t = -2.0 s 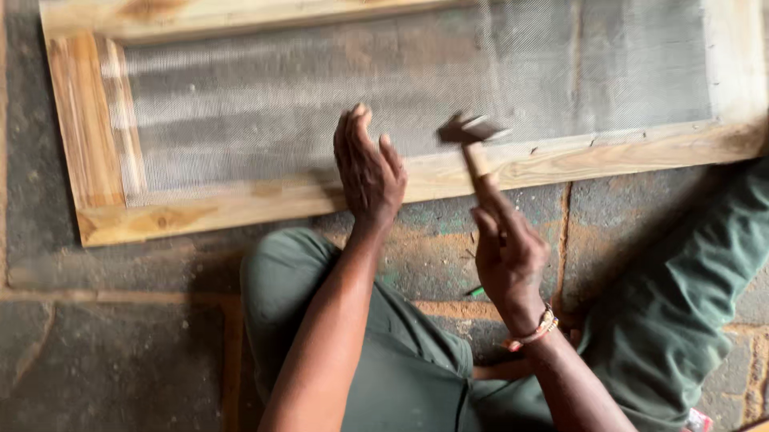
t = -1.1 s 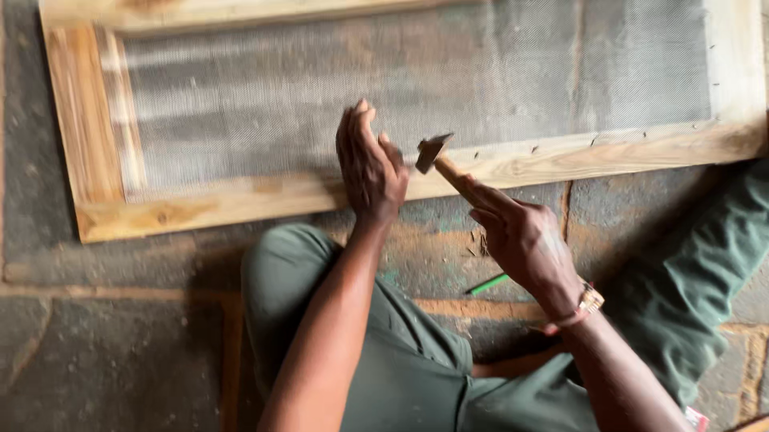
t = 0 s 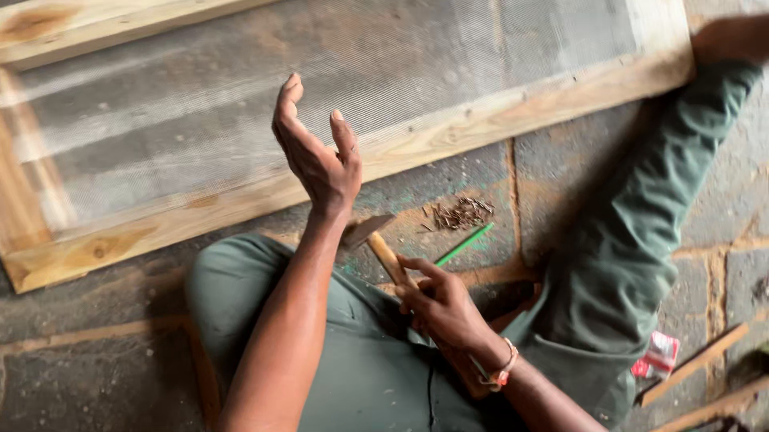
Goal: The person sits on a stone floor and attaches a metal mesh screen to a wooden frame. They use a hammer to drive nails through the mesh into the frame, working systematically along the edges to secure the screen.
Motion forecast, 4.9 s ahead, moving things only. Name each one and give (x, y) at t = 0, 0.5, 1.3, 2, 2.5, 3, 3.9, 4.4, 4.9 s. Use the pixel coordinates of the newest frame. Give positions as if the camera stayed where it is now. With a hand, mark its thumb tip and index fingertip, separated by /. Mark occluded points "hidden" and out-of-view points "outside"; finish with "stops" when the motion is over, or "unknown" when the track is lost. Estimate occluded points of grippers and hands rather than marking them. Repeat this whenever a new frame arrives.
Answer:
left hand: (334, 113)/(296, 88) (345, 112)/(308, 86) (421, 202)/(422, 199) (309, 151)/(310, 153) (314, 157)/(315, 157) (311, 160)/(314, 157) (359, 180)/(353, 182) (408, 213)/(414, 204) (414, 208)/(414, 208)
right hand: (409, 288)/(403, 262) (445, 213)/(448, 215) (437, 211)/(443, 191) (347, 159)/(356, 155) (350, 152)/(346, 153) (351, 158)/(345, 153) (395, 321)/(407, 266) (387, 321)/(399, 267) (386, 323)/(398, 270)

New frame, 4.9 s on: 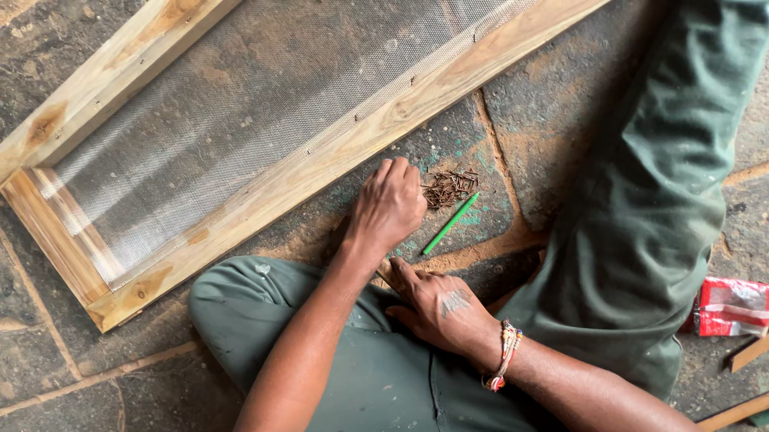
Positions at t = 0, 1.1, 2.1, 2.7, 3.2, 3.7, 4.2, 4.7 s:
wooden-handled hammer: (415, 302) (415, 302) (415, 302) (414, 285) (305, 203) (285, 196) (289, 197) (237, 204)
small nail: hidden (238, 175) (249, 175) (250, 175) (255, 175) (258, 173) (251, 178) (242, 182)
left hand: (410, 188)/(410, 189) (283, 164)/(285, 163) (293, 172)/(292, 171) (292, 164)/(290, 166) (291, 162)/(291, 163) (298, 162)/(299, 163) (293, 163)/(296, 167) (144, 199)/(89, 209)
right hand: (395, 313)/(400, 258) (303, 161)/(302, 155) (316, 156)/(313, 159) (422, 276)/(426, 245) (354, 190)/(328, 155) (340, 180)/(306, 153) (347, 176)/(308, 149) (324, 181)/(286, 154)

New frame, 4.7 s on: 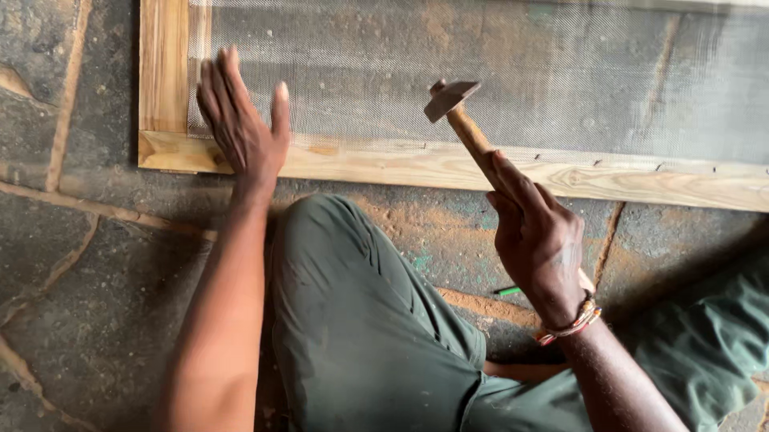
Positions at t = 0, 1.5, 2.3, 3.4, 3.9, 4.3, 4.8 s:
wooden-handled hammer: (505, 184) (512, 181) (487, 209) (515, 262) (471, 312) (490, 327) (490, 327)
wooden frame with mesh screen: (495, 74) (495, 74) (495, 74) (427, 55) (498, 39) (529, 59) (529, 59)
left hand: (281, 82)/(227, 51) (289, 94)/(232, 67) (283, 92)/(228, 64) (167, 82)/(149, 103) (240, 137)/(222, 146) (475, 154)/(451, 122) (488, 186)/(481, 164)
right hand: (494, 195)/(494, 156) (514, 183)/(503, 154) (502, 219)/(487, 185) (498, 235)/(508, 212) (456, 309)/(455, 282) (565, 263)/(564, 259) (558, 259)/(559, 258)

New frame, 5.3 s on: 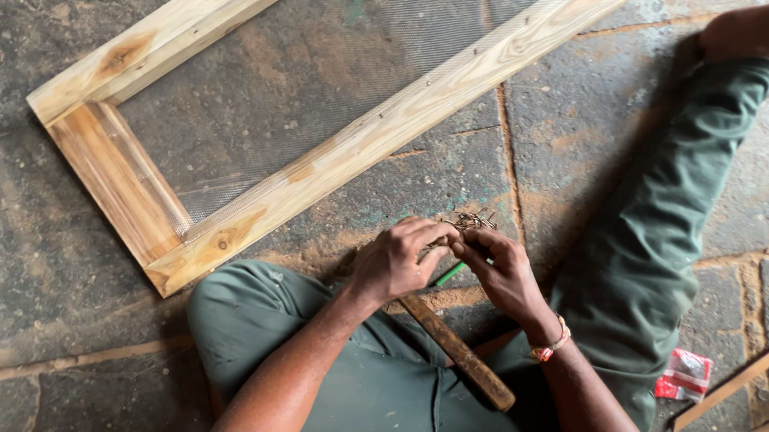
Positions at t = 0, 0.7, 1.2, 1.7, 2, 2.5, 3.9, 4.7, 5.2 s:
left hand: (443, 249)/(452, 232) (326, 132)/(327, 133) (332, 141)/(332, 140) (333, 144)/(335, 145) (332, 142)/(337, 143) (334, 149)/(339, 147) (336, 153)/(336, 151) (359, 170)/(357, 174) (412, 239)/(399, 230)
right hand: (458, 249)/(458, 242) (378, 160)/(377, 146) (371, 141)/(369, 138) (379, 141)/(369, 136) (376, 143)/(369, 136) (371, 146)/(370, 141) (372, 145)/(371, 138) (392, 165)/(390, 156) (462, 254)/(457, 242)

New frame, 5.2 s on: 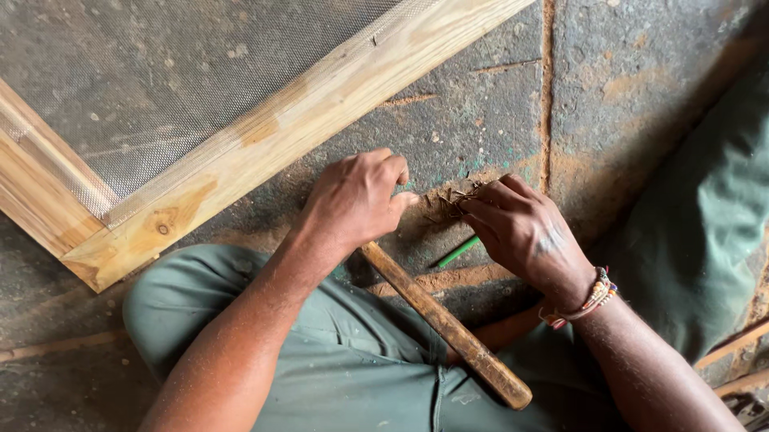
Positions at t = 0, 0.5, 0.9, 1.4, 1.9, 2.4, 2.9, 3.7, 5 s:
wooden-handled hammer: (435, 314) (435, 314) (435, 314) (435, 314) (435, 314) (435, 314) (435, 314) (456, 278) (452, 116)
small nail: hidden hidden hidden (457, 188) (391, 132) (319, 72) (322, 72) (323, 64) (326, 56)
left hand: (409, 199)/(393, 187) (427, 198)/(414, 185) (428, 194)/(416, 181) (447, 193)/(446, 189) (303, 70)/(304, 77) (310, 70)/(315, 81) (316, 78)/(320, 81) (322, 65)/(316, 73) (325, 73)/(323, 66)
right hand: (470, 223)/(465, 208) (464, 219)/(462, 209) (463, 215)/(469, 213) (461, 198)/(466, 190) (355, 82)/(347, 59) (364, 60)/(368, 66) (368, 93)/(358, 86) (449, 281)/(448, 245) (439, 120)/(425, 82)

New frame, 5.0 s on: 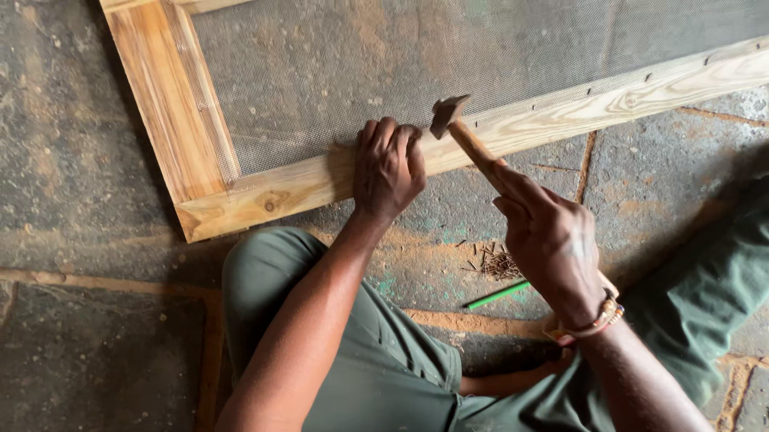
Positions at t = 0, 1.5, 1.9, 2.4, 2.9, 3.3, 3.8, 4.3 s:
wooden-handled hammer: (519, 194) (525, 143) (544, 165) (521, 204) (490, 213) (445, 350) stops
left hand: (413, 141)/(412, 135) (394, 136)/(395, 110) (394, 139)/(396, 110) (397, 139)/(394, 109) (391, 138)/(393, 107) (390, 131)/(394, 104) (381, 131)/(382, 96) (466, 174)/(474, 169)
right hand: (501, 196)/(498, 167) (511, 156)/(488, 133) (509, 158)/(477, 126) (508, 201)/(493, 164) (494, 217)/(488, 193) (440, 339)/(440, 313) (501, 256)/(505, 251) (523, 246)/(513, 247)

